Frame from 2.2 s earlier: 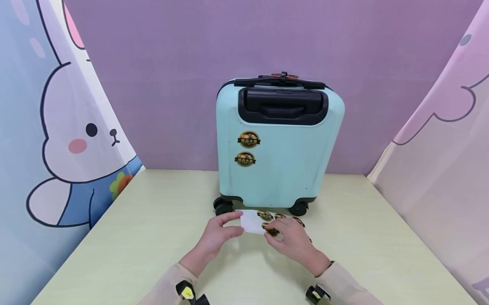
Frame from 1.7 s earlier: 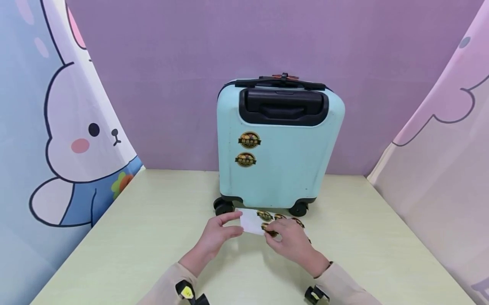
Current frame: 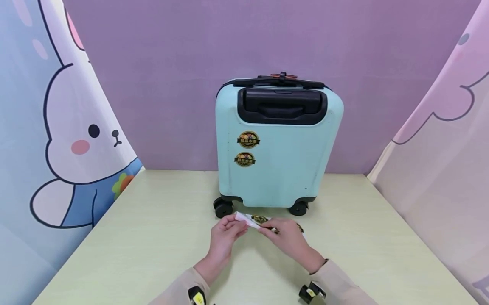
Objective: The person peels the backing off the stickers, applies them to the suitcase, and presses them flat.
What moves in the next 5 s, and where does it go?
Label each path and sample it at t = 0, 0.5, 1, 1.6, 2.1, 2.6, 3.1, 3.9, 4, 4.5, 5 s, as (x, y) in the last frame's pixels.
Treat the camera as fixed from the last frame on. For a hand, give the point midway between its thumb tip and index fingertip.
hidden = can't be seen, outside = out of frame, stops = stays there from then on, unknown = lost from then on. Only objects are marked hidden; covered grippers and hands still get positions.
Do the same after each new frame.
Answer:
white sticker backing sheet: (267, 225) (267, 226) (267, 227) (269, 230) (270, 229) (271, 228) (270, 229) (270, 233) stops
round gold and black sticker: (271, 229) (272, 227) (272, 226) (272, 226) (271, 223) (272, 221) (274, 220) (278, 219) stops
right hand: (257, 230) (262, 229) (263, 227) (267, 224) (269, 223) (273, 221) (276, 221) (283, 220) stops

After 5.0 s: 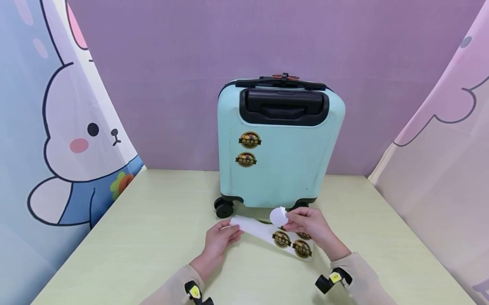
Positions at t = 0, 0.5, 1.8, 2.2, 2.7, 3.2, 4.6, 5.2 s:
round gold and black sticker: (279, 217) (277, 217) (268, 209) (263, 212) (261, 217) (259, 216) (260, 224) (262, 218)
left hand: (236, 225) (229, 222) (249, 218) stops
right hand: (285, 218) (284, 217) (273, 216) (270, 220) (267, 225) (267, 227) (267, 220) (271, 215)

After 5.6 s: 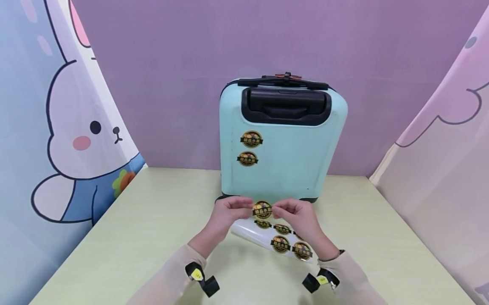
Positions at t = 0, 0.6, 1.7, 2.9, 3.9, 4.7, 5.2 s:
round gold and black sticker: (262, 209) (255, 197) (245, 180) (245, 176) stops
left hand: (251, 207) (243, 194) (233, 180) (232, 179) stops
right hand: (271, 210) (264, 197) (253, 181) (253, 180) (255, 183) (252, 177) (247, 176)

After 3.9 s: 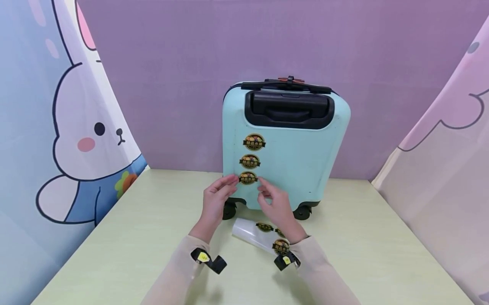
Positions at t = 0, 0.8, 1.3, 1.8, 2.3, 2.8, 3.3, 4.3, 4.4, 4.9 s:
left hand: (233, 181) (232, 180) (232, 180) (230, 182) (227, 188) (227, 195) (231, 206) (240, 225) (241, 229) (251, 239)
right hand: (258, 185) (255, 180) (249, 178) (247, 179) (244, 179) (241, 180) (240, 184) (249, 201) (251, 205) (268, 219)

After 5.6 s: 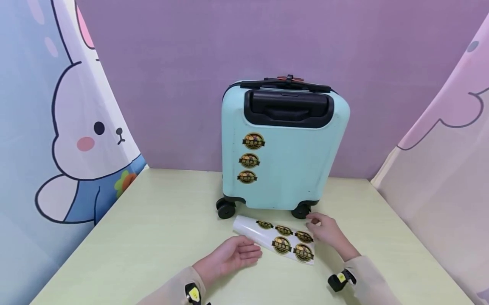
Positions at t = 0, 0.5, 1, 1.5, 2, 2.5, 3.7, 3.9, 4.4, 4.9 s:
white sticker backing sheet: (274, 237) (274, 236) (270, 235) (269, 234) (266, 232) (264, 232) (257, 239) (257, 239) (256, 237) (252, 232)
round gold and black sticker: (281, 245) (282, 245) (276, 242) (273, 239) (270, 233) (265, 232) stops
left hand: (252, 244) (254, 245) (257, 247) (262, 246) (260, 239) (255, 235) stops
right hand: (305, 221) (308, 230) (305, 232) (304, 233) (301, 235) (296, 235) (291, 233) (284, 232) (265, 236) (262, 238)

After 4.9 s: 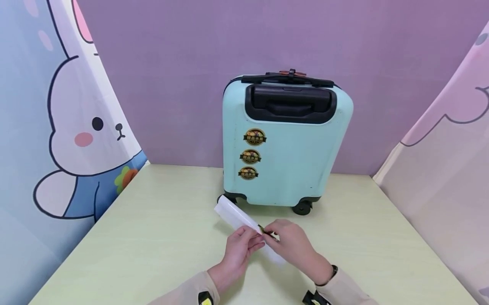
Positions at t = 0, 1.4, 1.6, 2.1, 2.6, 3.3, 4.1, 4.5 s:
white sticker backing sheet: (253, 230) (247, 227) (248, 227) (253, 224) (255, 220) stops
round gold and black sticker: (265, 230) hidden hidden (269, 227) (269, 225) (270, 224) (273, 223) (276, 222)
right hand: (263, 236) (265, 231) (267, 232) (271, 228) (273, 226) (273, 225) (277, 223) (280, 222)

